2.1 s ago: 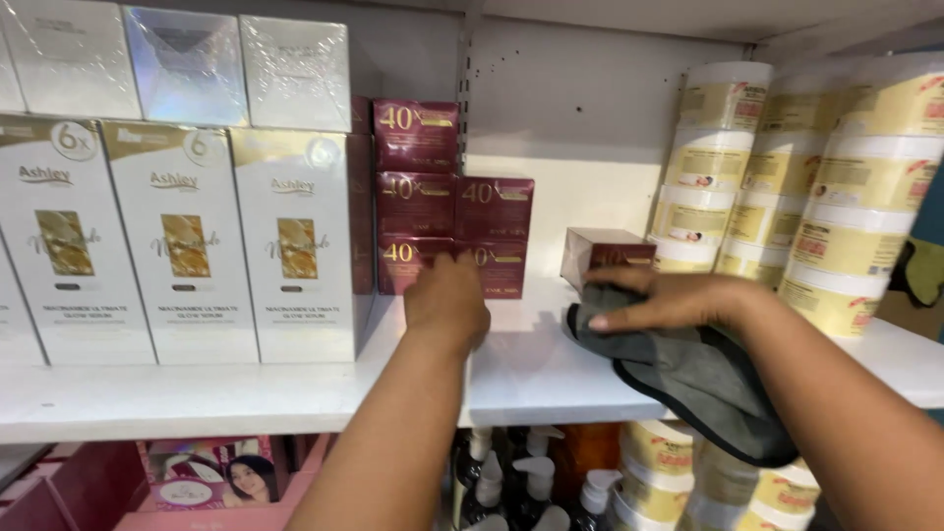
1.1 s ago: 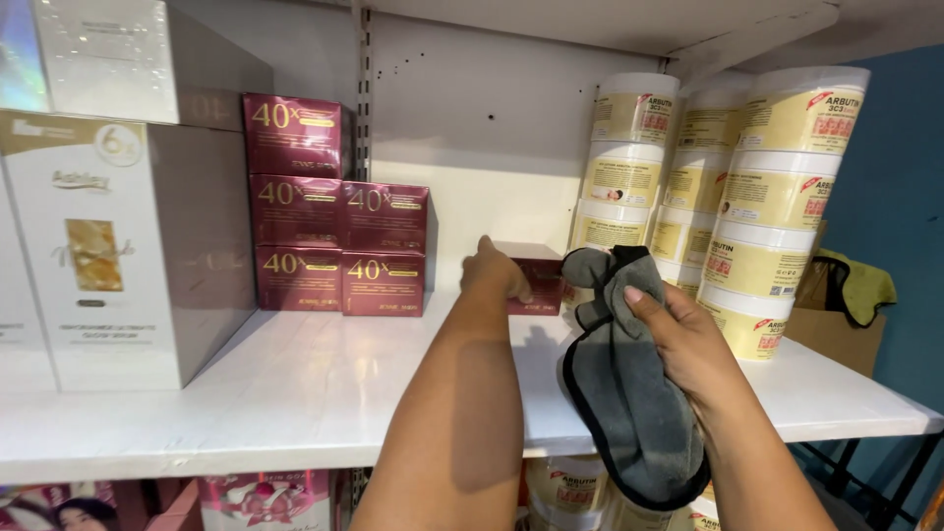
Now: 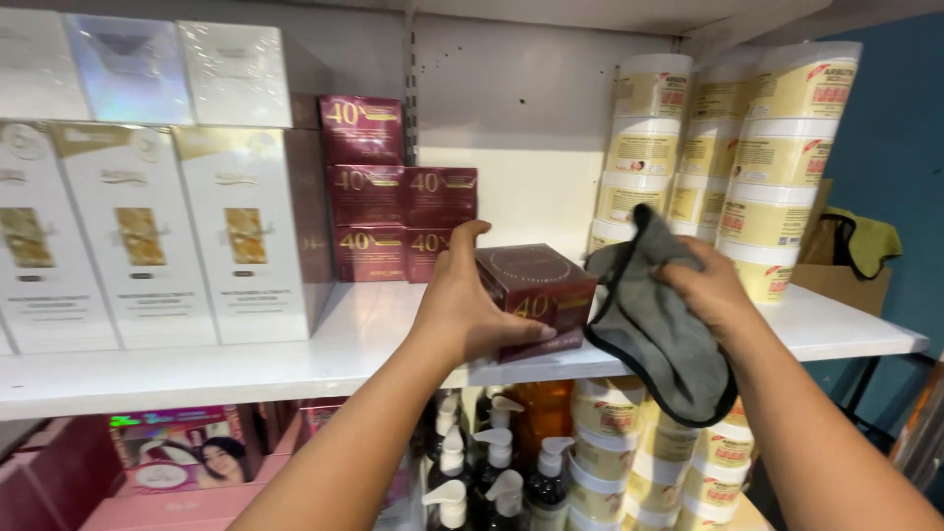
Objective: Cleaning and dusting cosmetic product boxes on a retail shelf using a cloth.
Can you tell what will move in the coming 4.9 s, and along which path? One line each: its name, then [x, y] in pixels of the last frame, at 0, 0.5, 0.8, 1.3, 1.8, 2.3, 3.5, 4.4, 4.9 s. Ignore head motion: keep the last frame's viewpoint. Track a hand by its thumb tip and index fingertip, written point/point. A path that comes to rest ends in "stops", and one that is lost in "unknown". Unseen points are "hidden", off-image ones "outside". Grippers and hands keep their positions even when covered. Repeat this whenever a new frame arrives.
maroon 40x cosmetic box: [535, 301] [434, 315] [427, 313] [414, 330] [428, 323] [373, 270] [434, 230] [377, 293] [400, 339]
gray and green cleaning cloth: [658, 322] [497, 331] [520, 328] [476, 338] [541, 330] [406, 345] [466, 347] [481, 399] [529, 446]
left hand: [548, 338]/[479, 223] [488, 345]/[353, 216] [459, 336]/[324, 221] [459, 333]/[330, 220] [444, 328]/[309, 223] [384, 249]/[339, 222] [403, 238]/[386, 234] [332, 272]/[360, 215] [380, 349]/[355, 242]
right hand: [654, 276]/[648, 249] [435, 280]/[419, 240] [466, 264]/[456, 259] [413, 280]/[411, 259] [519, 262]/[501, 277] [424, 317]/[441, 267] [484, 266]/[515, 229] [495, 244]/[486, 225] [527, 291]/[518, 267]

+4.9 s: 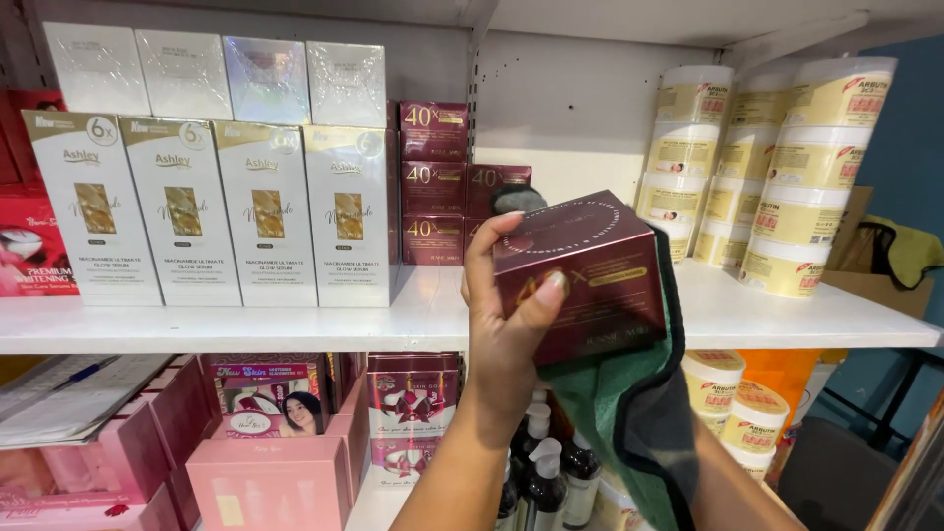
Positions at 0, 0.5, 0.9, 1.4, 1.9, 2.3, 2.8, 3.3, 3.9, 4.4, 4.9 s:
maroon 40x cosmetic box: [578, 277] [566, 245] [530, 239] [515, 265] [504, 260] [509, 244] [532, 138] [516, 134] [516, 138] [509, 136] [509, 136]
gray and green cleaning cloth: [631, 386] [598, 385] [614, 350] [633, 294] [650, 265] [650, 265] [650, 265] [650, 265] [650, 265] [629, 284] [459, 339]
left hand: [557, 287]/[519, 215] [597, 304]/[555, 218] [549, 279]/[493, 196] [518, 293]/[490, 212] [502, 264]/[454, 196] [500, 244]/[440, 195] [529, 265]/[453, 202] [533, 267]/[451, 198] [525, 270]/[444, 204] [490, 258]/[454, 206] [390, 244]/[374, 186]
right hand: [627, 264]/[615, 246] [619, 296]/[616, 275] [611, 261]/[629, 228] [618, 270]/[631, 244] [540, 273]/[540, 196] [516, 261]/[530, 200] [529, 150]/[560, 91] [512, 146]/[553, 105] [510, 153]/[547, 121] [613, 293]/[613, 262] [445, 324]/[433, 283]

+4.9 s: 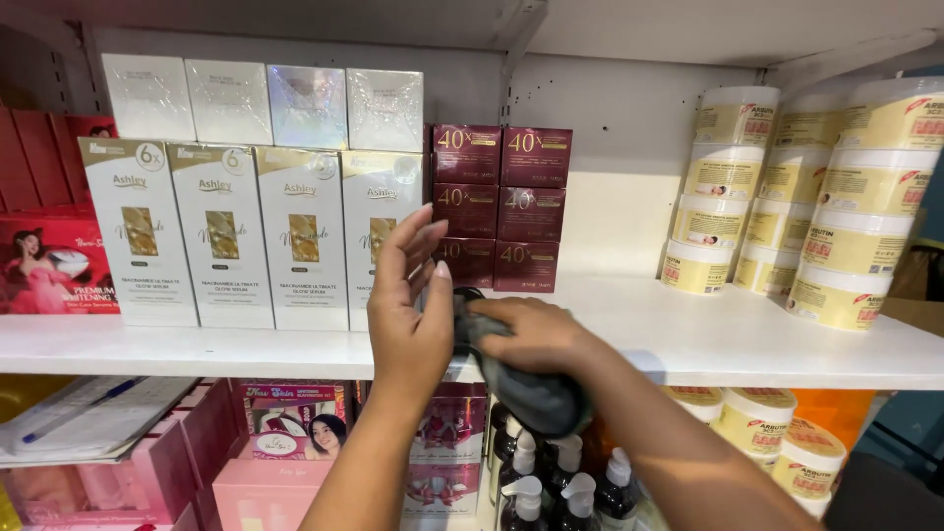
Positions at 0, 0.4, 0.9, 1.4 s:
gray and green cleaning cloth: [519, 372] [550, 388] [682, 311] [645, 280]
left hand: [440, 268]/[426, 211] [503, 299]/[501, 244] [577, 301]/[561, 244] [605, 333]/[561, 258]
right hand: [485, 346]/[472, 303] [517, 348]/[502, 320] [647, 309]/[653, 275] [612, 287]/[602, 263]

